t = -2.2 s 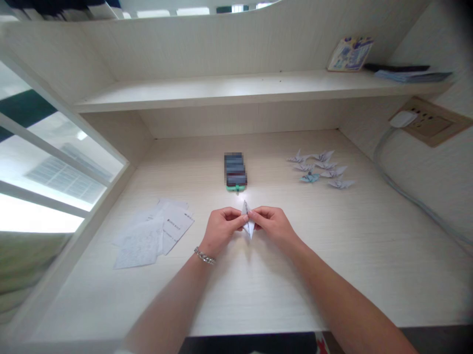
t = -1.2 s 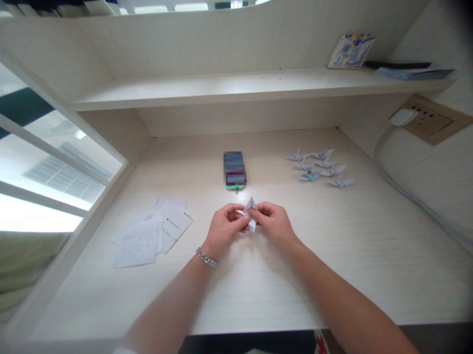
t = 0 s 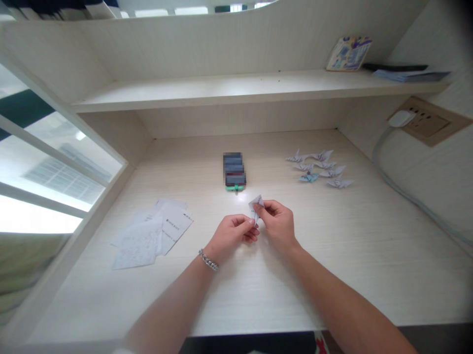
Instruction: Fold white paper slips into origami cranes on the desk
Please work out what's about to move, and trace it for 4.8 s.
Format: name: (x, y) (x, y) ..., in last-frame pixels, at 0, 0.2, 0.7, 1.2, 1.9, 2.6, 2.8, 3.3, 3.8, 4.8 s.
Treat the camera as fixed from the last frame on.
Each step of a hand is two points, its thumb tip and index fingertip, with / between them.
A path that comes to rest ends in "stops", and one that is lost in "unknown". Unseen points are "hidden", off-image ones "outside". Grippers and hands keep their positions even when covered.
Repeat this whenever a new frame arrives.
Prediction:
partly folded white origami paper: (256, 208) (258, 206) (246, 215) (248, 221) (249, 209) (250, 210) (252, 210) (250, 215) (254, 216) (248, 222)
left hand: (256, 221)/(257, 230) (259, 229)/(256, 238) (243, 214)/(243, 212) (243, 218)/(245, 215) (250, 216)/(250, 220) (247, 217)/(246, 222) (247, 215)/(247, 221) (248, 219)/(249, 219) (244, 217)/(244, 219) (241, 218)/(242, 220)
right hand: (257, 205)/(255, 206) (259, 204)/(257, 205) (251, 217)/(246, 211) (253, 215)/(249, 213) (254, 209)/(259, 210) (249, 215)/(250, 211) (251, 215)/(251, 211) (251, 215)/(249, 215) (257, 207)/(257, 211) (260, 218)/(257, 222)

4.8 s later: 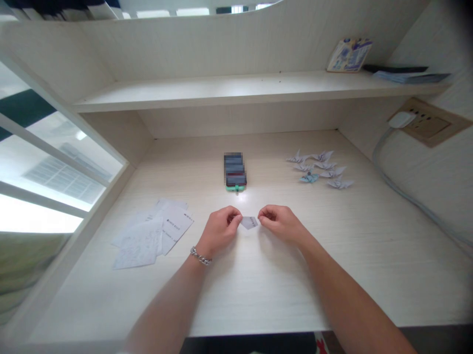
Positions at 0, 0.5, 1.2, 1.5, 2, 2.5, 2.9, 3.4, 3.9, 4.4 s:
partly folded white origami paper: (249, 222) (246, 213) (251, 209) (252, 213) (250, 212) (252, 213) (250, 220) (253, 203) (243, 206) (243, 207)
left hand: (242, 218)/(243, 220) (247, 219)/(247, 222) (245, 218)/(244, 222) (248, 220)/(247, 226) (245, 219)/(245, 225) (245, 220)/(244, 224) (248, 219)/(248, 224) (243, 213)/(241, 214) (245, 213)/(244, 209) (245, 215)/(244, 210)
right hand: (261, 219)/(258, 222) (249, 217)/(249, 220) (254, 216)/(257, 223) (251, 222)/(250, 224) (254, 219)/(257, 224) (255, 213)/(256, 217) (251, 217)/(250, 218) (261, 205)/(259, 201) (248, 218)/(244, 211) (248, 220)/(245, 213)

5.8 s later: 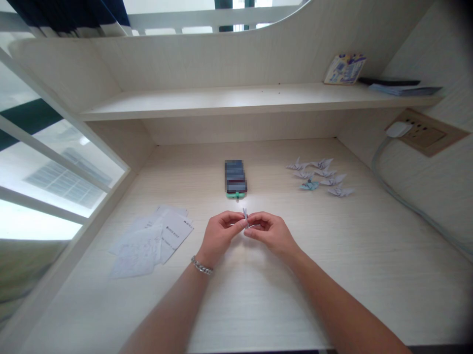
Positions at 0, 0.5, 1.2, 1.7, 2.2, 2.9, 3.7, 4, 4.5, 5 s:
partly folded white origami paper: (246, 218) (246, 218) (247, 220) (245, 218) (244, 219) (248, 220) (250, 228) stops
right hand: (246, 235)/(247, 223) (247, 234)/(247, 225) (247, 233)/(248, 223) (246, 234)/(245, 222) (249, 228)/(245, 219) (249, 226)/(250, 224) (251, 221)/(251, 218) (251, 220)/(251, 218) (251, 220)/(251, 216) (252, 219)/(250, 211)

